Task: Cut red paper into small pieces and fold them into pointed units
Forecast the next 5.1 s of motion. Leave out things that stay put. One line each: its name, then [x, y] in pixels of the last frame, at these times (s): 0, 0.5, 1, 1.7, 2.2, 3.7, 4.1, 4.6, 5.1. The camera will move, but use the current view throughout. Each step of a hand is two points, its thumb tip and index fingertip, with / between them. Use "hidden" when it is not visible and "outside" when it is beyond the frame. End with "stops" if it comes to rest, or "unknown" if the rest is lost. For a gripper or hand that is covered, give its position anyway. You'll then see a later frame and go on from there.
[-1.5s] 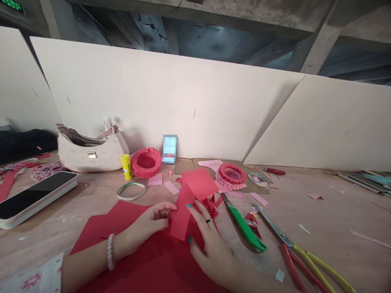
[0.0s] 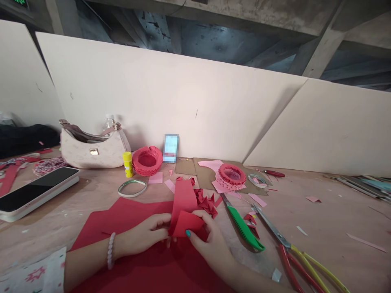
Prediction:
wide red paper strip: [184, 208] [182, 212] [182, 212] [181, 211] [180, 214] [180, 211] [179, 212] [175, 204] [180, 205]
left hand: [173, 236]/[187, 230] [177, 232]/[174, 233] [177, 234]/[173, 237] [174, 236]/[176, 239] [174, 241]/[180, 243] [172, 241]/[175, 244] [170, 241]/[174, 244] [171, 234]/[170, 235] [173, 236]/[176, 239]
right hand: [192, 231]/[190, 217] [185, 237]/[189, 207] [188, 232]/[191, 204] [190, 231]/[190, 205] [189, 234]/[189, 205] [189, 235]/[189, 205] [189, 236]/[187, 207] [188, 235]/[188, 207] [190, 231]/[189, 204]

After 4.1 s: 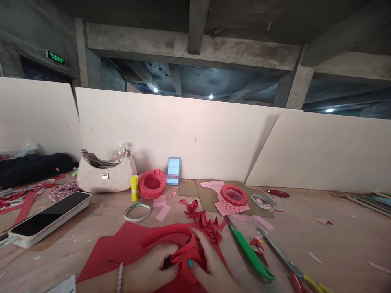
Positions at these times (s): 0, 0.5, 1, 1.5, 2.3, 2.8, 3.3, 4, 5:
wide red paper strip: [184, 237] [179, 228] [184, 230] [175, 230] [180, 282] [194, 284] [194, 288] outside [200, 278]
left hand: [176, 266]/[179, 269] [177, 258]/[176, 260] [178, 260]/[182, 264] [176, 259]/[175, 264] [177, 250]/[173, 253] [176, 249]/[176, 247] [178, 255]/[174, 251] [180, 255]/[182, 256] [182, 259]/[182, 236]
right hand: [195, 261]/[191, 230] [193, 261]/[192, 230] [195, 256]/[193, 226] [191, 266]/[180, 247] [189, 257]/[182, 240] [195, 257]/[190, 251] [193, 259]/[191, 266] [193, 262]/[185, 255] [203, 250]/[196, 245]

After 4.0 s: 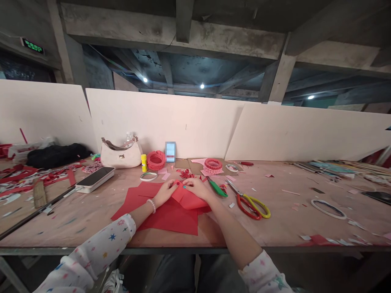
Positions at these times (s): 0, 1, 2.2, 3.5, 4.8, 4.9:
wide red paper strip: [189, 199] [188, 190] [183, 192] [168, 201] [174, 207] [174, 207]
left hand: [178, 183]/[179, 187] [179, 183]/[179, 178] [180, 182]/[181, 184] [176, 187]/[175, 189] [183, 194]/[182, 200] [183, 194]/[182, 200]
right hand: [185, 187]/[181, 185] [190, 179]/[187, 179] [191, 176]/[188, 171] [186, 182]/[182, 178] [187, 183]/[183, 184] [187, 184]/[184, 185]

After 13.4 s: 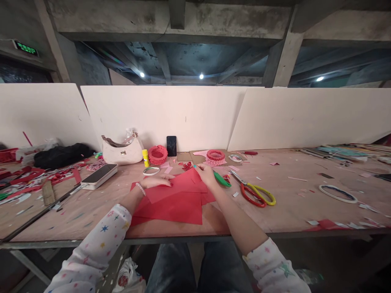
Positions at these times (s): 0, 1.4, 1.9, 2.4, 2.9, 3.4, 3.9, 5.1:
wide red paper strip: [172, 192] [173, 204] stops
left hand: [173, 187]/[180, 184] [186, 183]/[181, 191] [186, 183]/[183, 191] [185, 183]/[184, 190] [185, 183]/[184, 191] [185, 183]/[184, 190] [182, 178]/[181, 185] [185, 182]/[179, 189]
right hand: [198, 168]/[198, 172] [189, 174]/[188, 179] [190, 174]/[190, 179] [191, 173]/[189, 177] [191, 173]/[188, 176] [191, 174]/[189, 175] [189, 176]/[189, 174] [189, 175]/[186, 173]

